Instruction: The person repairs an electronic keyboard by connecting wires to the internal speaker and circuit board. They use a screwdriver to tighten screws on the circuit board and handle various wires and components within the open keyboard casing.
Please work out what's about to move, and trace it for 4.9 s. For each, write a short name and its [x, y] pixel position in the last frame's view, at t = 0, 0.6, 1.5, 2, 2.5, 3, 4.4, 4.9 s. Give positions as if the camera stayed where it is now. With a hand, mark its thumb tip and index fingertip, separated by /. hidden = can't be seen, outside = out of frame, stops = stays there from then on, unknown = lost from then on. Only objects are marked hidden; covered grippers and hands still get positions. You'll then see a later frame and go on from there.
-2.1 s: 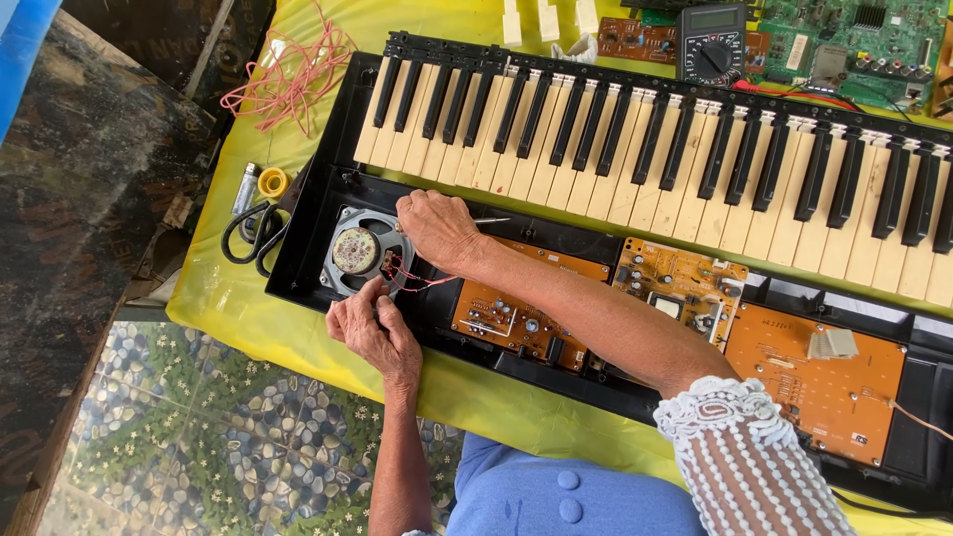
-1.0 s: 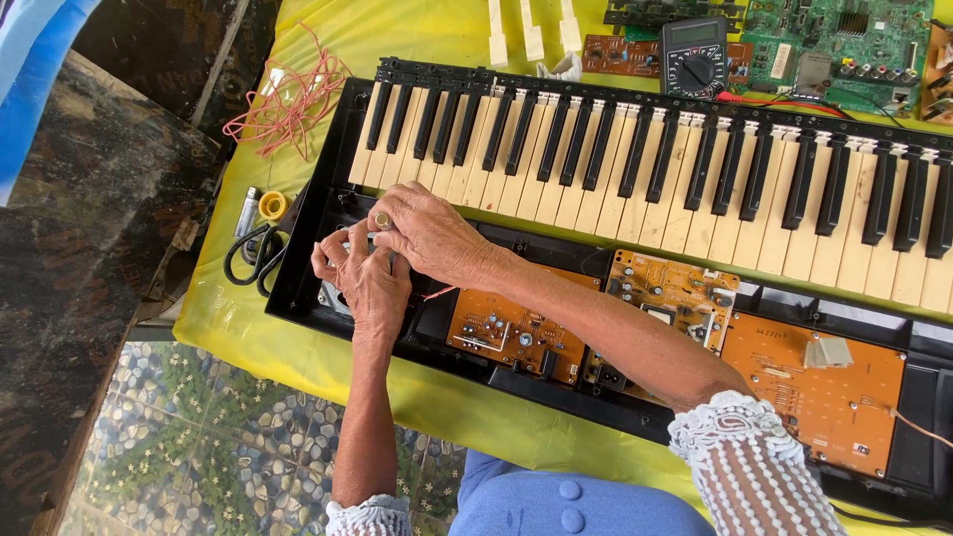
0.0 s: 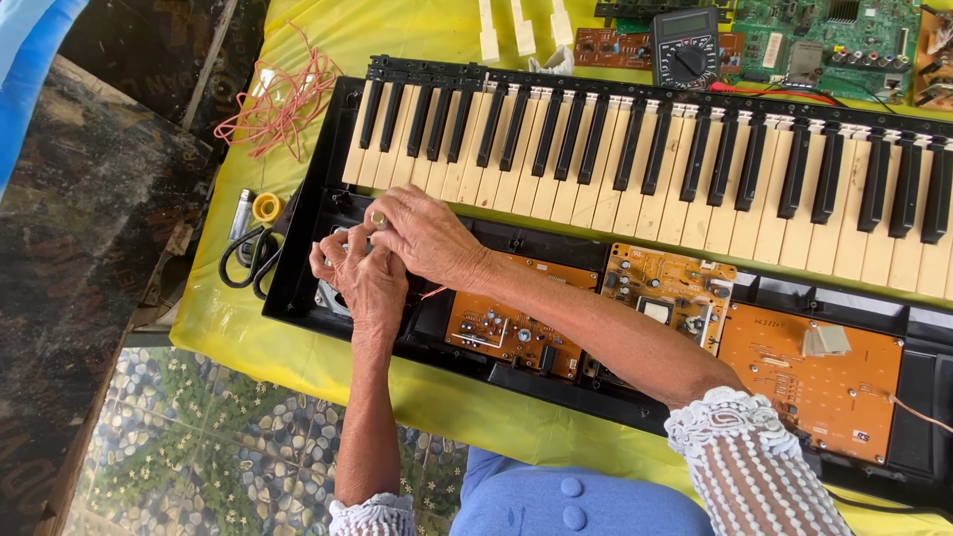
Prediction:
clear-handled screwdriver with brass cap: [380, 223] [370, 232] [366, 262] [366, 250] [374, 250] hidden hidden hidden
left hand: [390, 250]/[388, 255] [392, 252]/[388, 258] [373, 242]/[377, 256] [392, 236]/[381, 243] [385, 244]/[377, 260] [390, 231]/[391, 262] [390, 230]/[389, 239] [400, 233]/[382, 237]
right hand: [368, 239]/[377, 225] [355, 253]/[355, 232] [361, 234]/[355, 218] [345, 227]/[355, 211] [353, 234]/[363, 233] [369, 214]/[352, 207] [349, 221]/[350, 219] [347, 231]/[346, 229]

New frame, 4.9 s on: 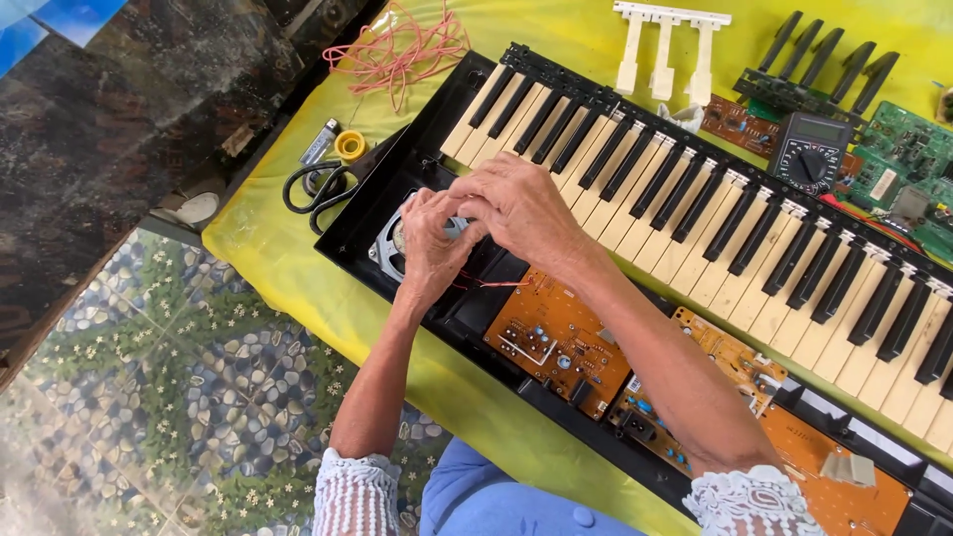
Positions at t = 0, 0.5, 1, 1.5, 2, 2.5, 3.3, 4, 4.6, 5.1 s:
clear-handled screwdriver with brass cap: hidden [464, 189] [479, 211] [692, 312] [762, 392] [756, 396] [764, 410] [775, 418] [764, 427] [757, 419]
left hand: [494, 223]/[473, 220] [474, 219]/[461, 229] [484, 228]/[473, 235] [552, 310]/[553, 294] [754, 485]/[744, 480] [745, 464]/[734, 453] [737, 461]/[741, 455] [526, 289]/[530, 273] [508, 257]/[515, 243] [476, 288]/[474, 268]
right hand: [454, 203]/[452, 201] [445, 194]/[461, 183] [464, 219]/[473, 209] [686, 317]/[707, 302] [767, 410]/[788, 402] [733, 410]/[761, 407] [742, 412]/[762, 405] [762, 417]/[776, 413] [749, 410]/[763, 407] [740, 408]/[757, 409]

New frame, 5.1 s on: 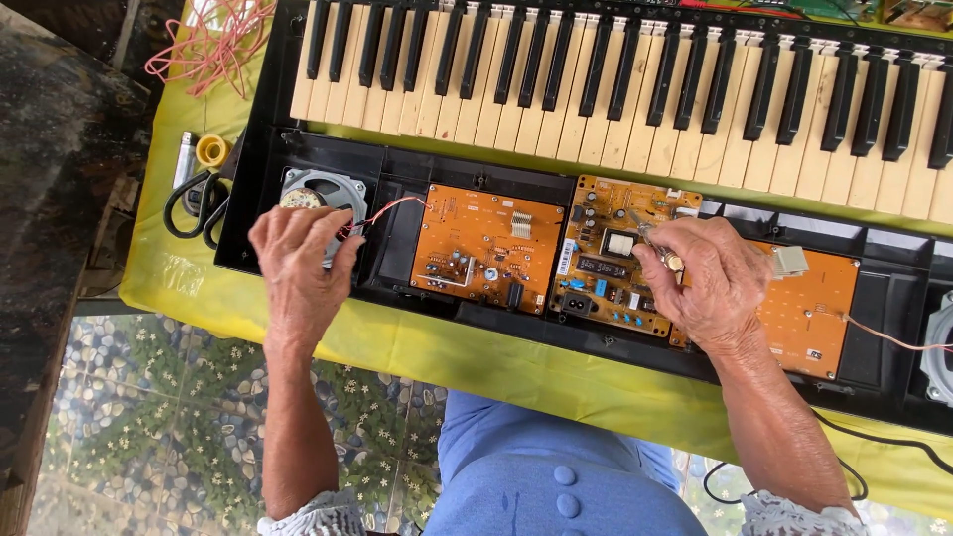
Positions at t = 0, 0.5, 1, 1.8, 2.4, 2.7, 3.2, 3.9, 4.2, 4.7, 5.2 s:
clear-handled screwdriver with brass cap: [657, 244] [656, 251] [659, 255] [650, 258] [647, 262] [646, 261] [643, 259] [642, 264] [644, 268] [639, 263] [642, 270]
left hand: [362, 232]/[350, 214] [350, 191]/[365, 190] [378, 205]/[374, 174] [455, 239]/[408, 178] [468, 262]/[418, 211] [463, 257]/[421, 214] [324, 249]/[317, 243] [389, 209]/[381, 178] [397, 209]/[403, 200] [421, 194]/[403, 227] [548, 220]/[559, 216]
right hand: [640, 240]/[654, 235] [637, 240]/[648, 234] [636, 239]/[648, 236] [626, 245]/[644, 241] [625, 249]/[635, 245] [625, 248]/[634, 244] [622, 248]/[639, 245] [623, 251]/[634, 244] [620, 256]/[633, 245] [636, 257]/[652, 255] [632, 267]/[652, 252]

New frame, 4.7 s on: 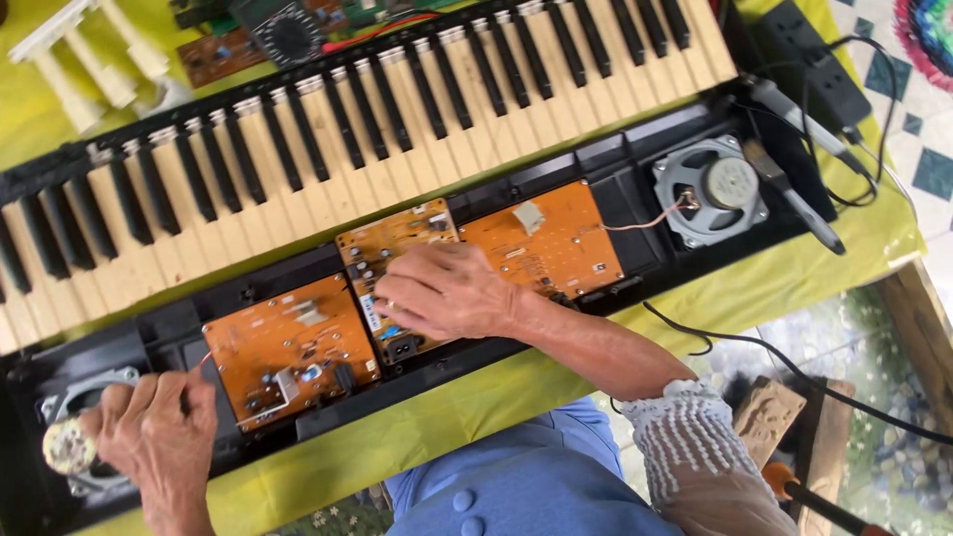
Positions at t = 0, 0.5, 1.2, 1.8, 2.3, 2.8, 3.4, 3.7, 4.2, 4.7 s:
clear-handled screwdriver with brass cap: [383, 305] [376, 318] hidden hidden hidden hidden hidden hidden [405, 275] [415, 217]
left hand: [185, 358]/[189, 400] [272, 329]/[280, 319] [398, 322]/[378, 314] [380, 312]/[373, 321] [383, 318]/[373, 324] [392, 320]/[373, 329] [392, 320]/[374, 331] [382, 332]/[376, 318] [255, 329]/[254, 307] outside
right hand: [378, 302]/[388, 292] [367, 321]/[371, 299] [369, 329]/[374, 304] [378, 322]/[379, 295] [378, 321]/[377, 291] [378, 317]/[379, 295] [375, 309]/[377, 294] [379, 323]/[363, 298] [379, 275]/[378, 262] [439, 227]/[435, 202]

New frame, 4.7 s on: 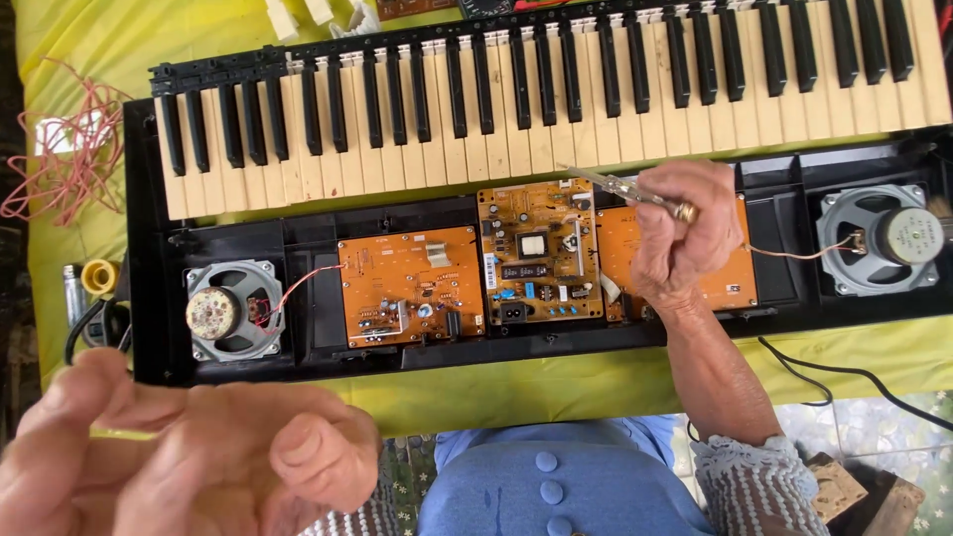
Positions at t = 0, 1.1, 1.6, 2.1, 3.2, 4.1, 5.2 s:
clear-handled screwdriver with brass cap: [631, 192] [517, 193] [505, 199] [571, 200] hidden hidden hidden
left hand: [217, 464]/[189, 420] [479, 226]/[471, 219] [505, 239]/[491, 229] [509, 242]/[495, 221] [552, 247]/[544, 227] [562, 262]/[540, 243] [548, 231]/[546, 229]
right hand: [659, 208]/[655, 183] [509, 189]/[510, 185] [490, 196]/[493, 194] [579, 129]/[562, 128] [511, 192]/[485, 209] [521, 194]/[502, 216] [527, 164]/[508, 177]

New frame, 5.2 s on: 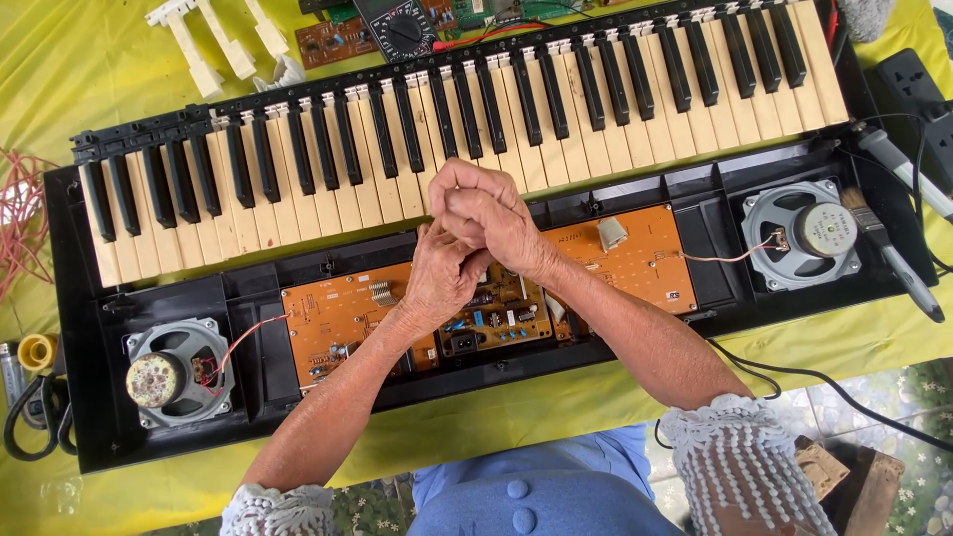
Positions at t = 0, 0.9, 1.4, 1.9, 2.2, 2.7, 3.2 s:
left hand: [490, 251]/[489, 249] [498, 247]/[495, 240] [485, 256]/[480, 251] [499, 258]/[491, 246] [503, 259]/[488, 247] [492, 263]/[484, 271] [485, 265]/[471, 246]
right hand: [446, 193]/[431, 207] [459, 189]/[442, 201] [445, 197]/[430, 216] [453, 203]/[435, 216] [449, 201]/[435, 214] [428, 230]/[408, 245] [435, 219]/[414, 239]

